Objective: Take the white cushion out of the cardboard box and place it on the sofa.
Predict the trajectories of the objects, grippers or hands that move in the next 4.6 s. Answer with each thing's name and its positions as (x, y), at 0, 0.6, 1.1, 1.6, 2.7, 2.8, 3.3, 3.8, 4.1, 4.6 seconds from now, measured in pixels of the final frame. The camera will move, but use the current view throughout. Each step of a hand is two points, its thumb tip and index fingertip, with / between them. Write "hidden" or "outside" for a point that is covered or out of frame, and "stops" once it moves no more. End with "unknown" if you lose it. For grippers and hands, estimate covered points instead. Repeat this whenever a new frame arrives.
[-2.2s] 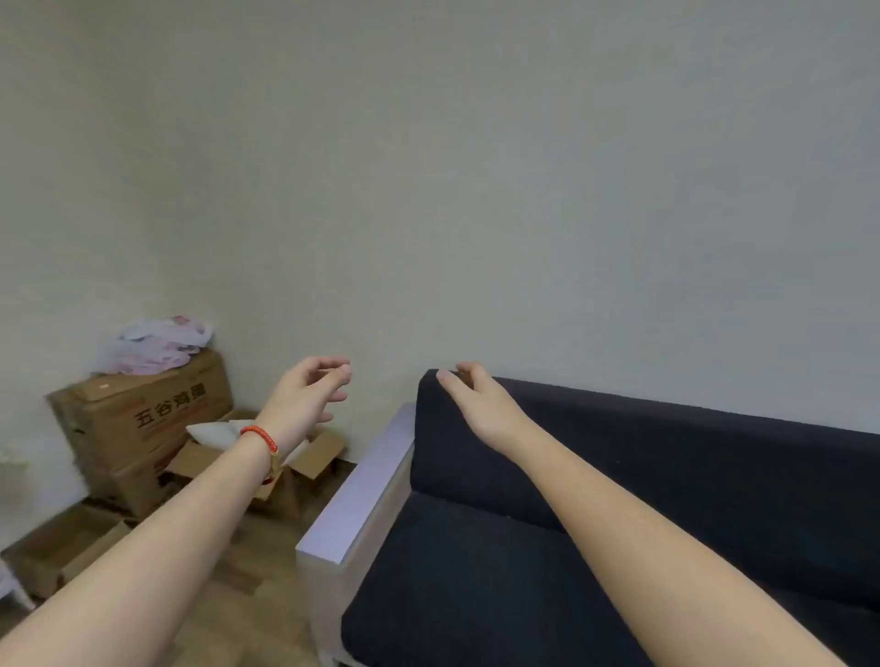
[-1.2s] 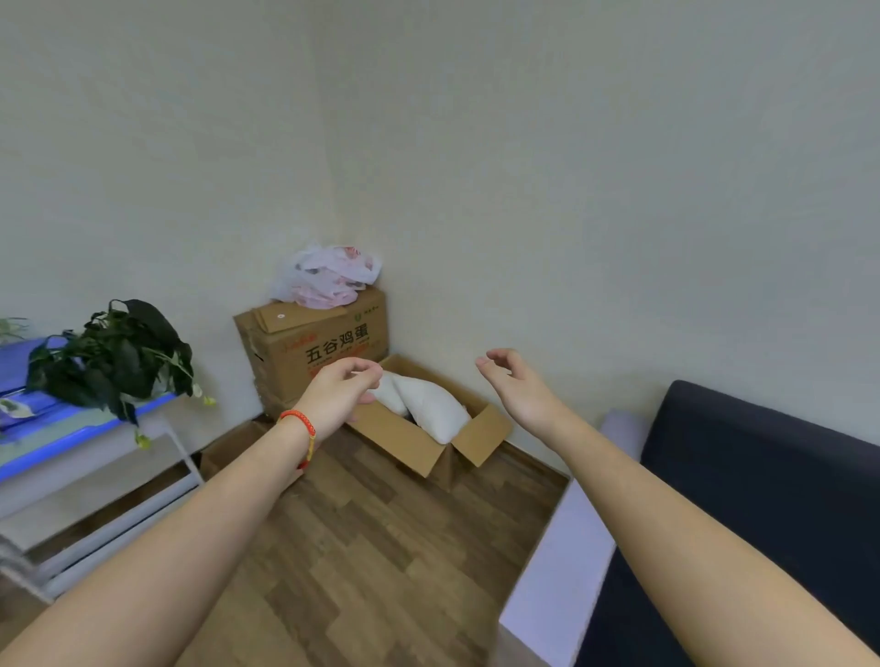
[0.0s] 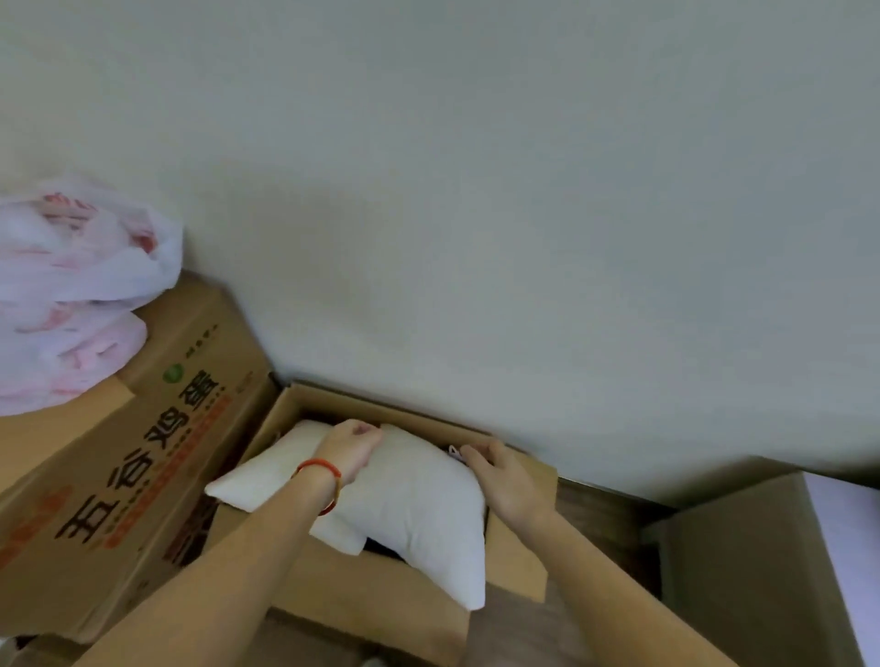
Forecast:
left hand: (382, 434)/(381, 444) (406, 446)/(380, 459) (411, 454)/(382, 452) (398, 427)/(369, 424) unknown
right hand: (465, 445)/(463, 452) (466, 483)/(474, 499) (451, 471)/(479, 498) (456, 448)/(483, 477) unknown

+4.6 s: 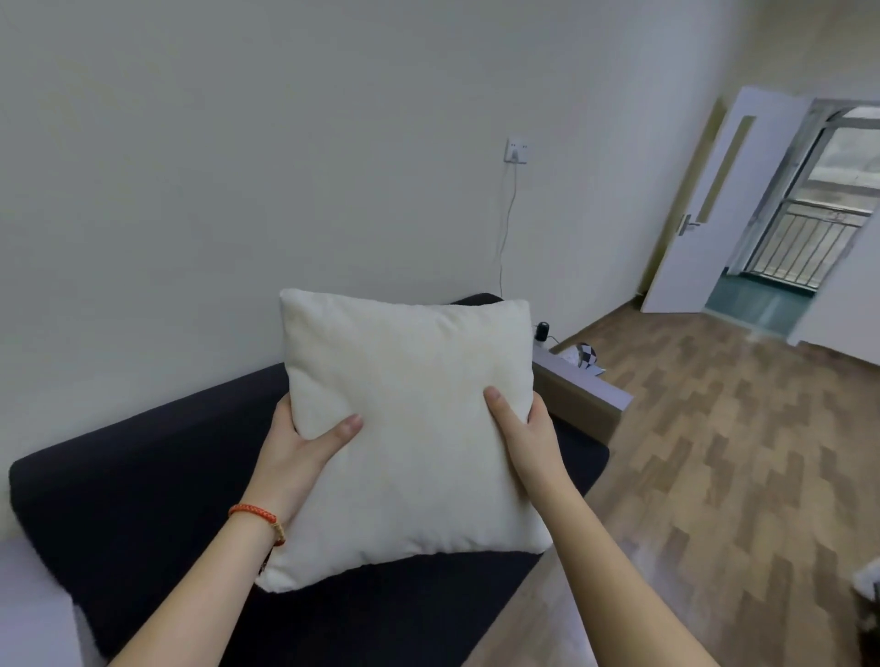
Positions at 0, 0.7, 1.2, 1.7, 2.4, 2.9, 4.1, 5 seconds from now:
white square cushion: (410, 433) (375, 353) (347, 359) (325, 469) (312, 504) stops
left hand: (362, 418)/(324, 387) (341, 350)/(295, 339) (322, 366)/(276, 362) (311, 484)/(268, 481) (296, 532)/(266, 519) (322, 526)/(285, 526) (304, 515)/(270, 516) (294, 503)/(294, 504)
right hand: (490, 386)/(505, 385) (415, 314)/(418, 317) (380, 331)/(382, 329) (352, 454)/(357, 441) (339, 488)/(343, 470) (344, 511)/(346, 477) (316, 521)/(316, 489) (334, 484)/(335, 467)

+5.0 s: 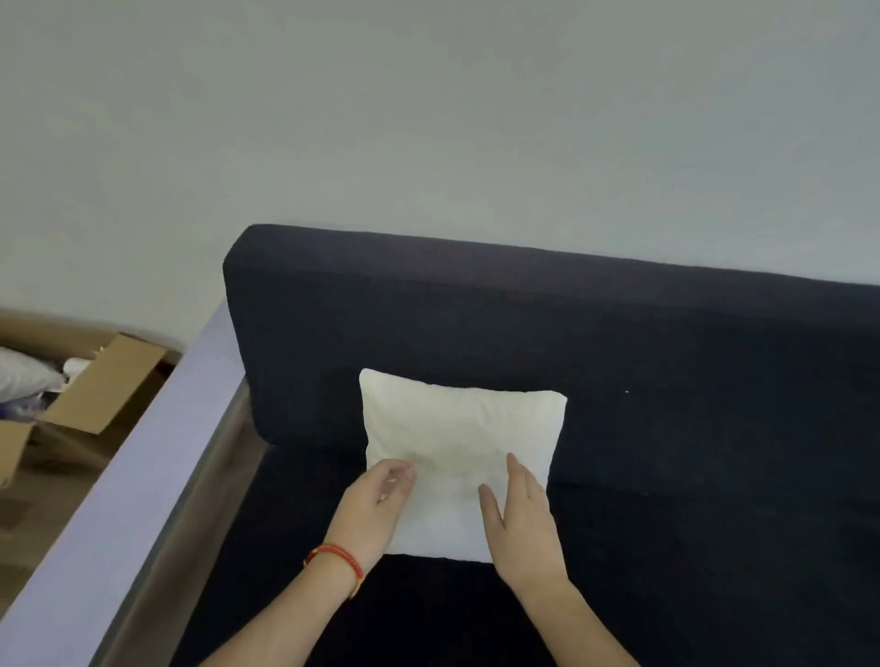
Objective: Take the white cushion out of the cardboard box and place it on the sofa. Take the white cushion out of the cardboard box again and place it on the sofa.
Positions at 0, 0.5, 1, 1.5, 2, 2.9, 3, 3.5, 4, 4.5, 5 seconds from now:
white square cushion: (19, 374) (19, 374) (19, 374) (19, 374) (19, 374) (19, 374) (19, 374) (19, 374) (19, 374) (19, 374) outside
left hand: (411, 471)/(417, 467) (315, 331)/(338, 343) unknown
right hand: (486, 485)/(511, 453) (585, 347)/(551, 357) unknown

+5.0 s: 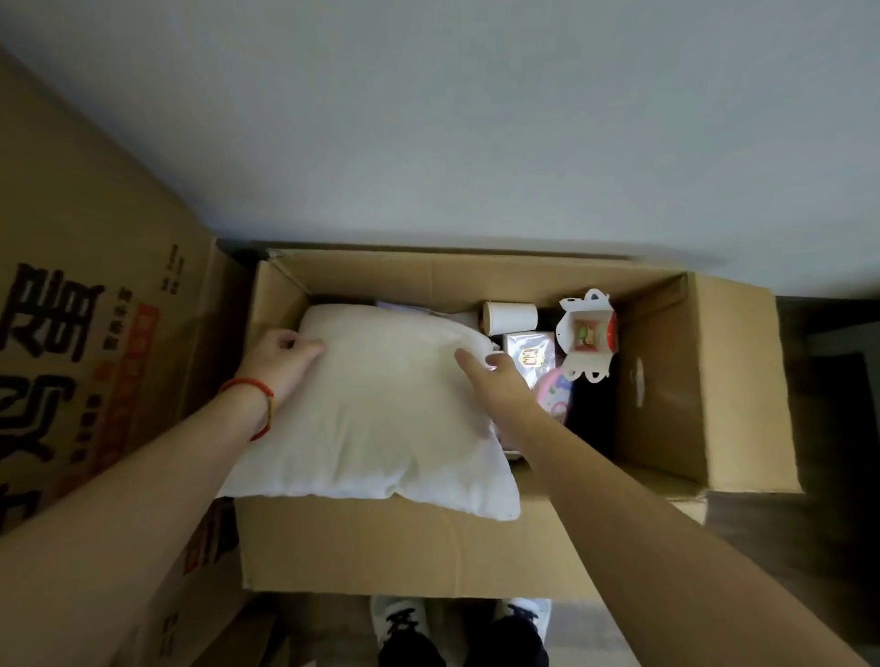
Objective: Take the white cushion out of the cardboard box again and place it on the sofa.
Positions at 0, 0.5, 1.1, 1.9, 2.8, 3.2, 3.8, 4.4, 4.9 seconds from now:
left hand: (325, 339)/(306, 340) (349, 336)/(297, 348) (281, 302)/(271, 352) unknown
right hand: (458, 350)/(485, 357) (433, 349)/(478, 371) (469, 325)/(519, 335) unknown

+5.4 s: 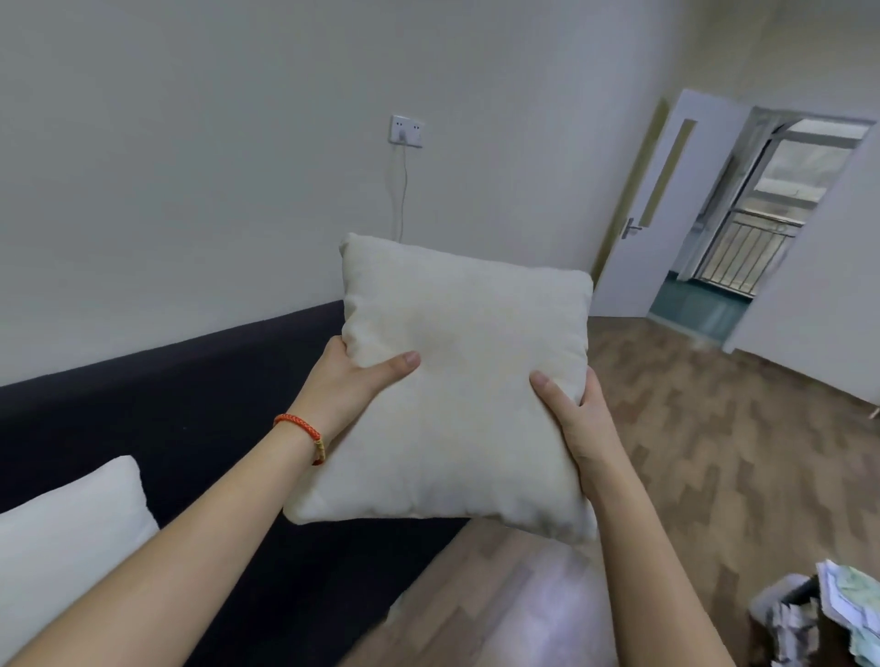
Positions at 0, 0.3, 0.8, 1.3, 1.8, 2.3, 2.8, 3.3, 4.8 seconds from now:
white square cushion: (457, 388) (417, 337) (376, 299) (335, 353) (318, 411) (313, 436) (305, 435) stops
left hand: (424, 356)/(381, 335) (390, 308)/(360, 300) (361, 282)/(323, 285) (317, 344)/(283, 347) (306, 424)/(278, 418) (299, 457)/(275, 448) (292, 459)/(269, 447) (294, 454)/(255, 461) (305, 464)/(291, 436)
right hand: (530, 373)/(557, 356) (468, 314)/(484, 305) (416, 265)/(415, 261) (360, 324)/(364, 319) (339, 396)/(345, 386) (337, 426)/(341, 412) (331, 426)/(335, 409) (332, 427)/(350, 406) (319, 460)/(310, 427)

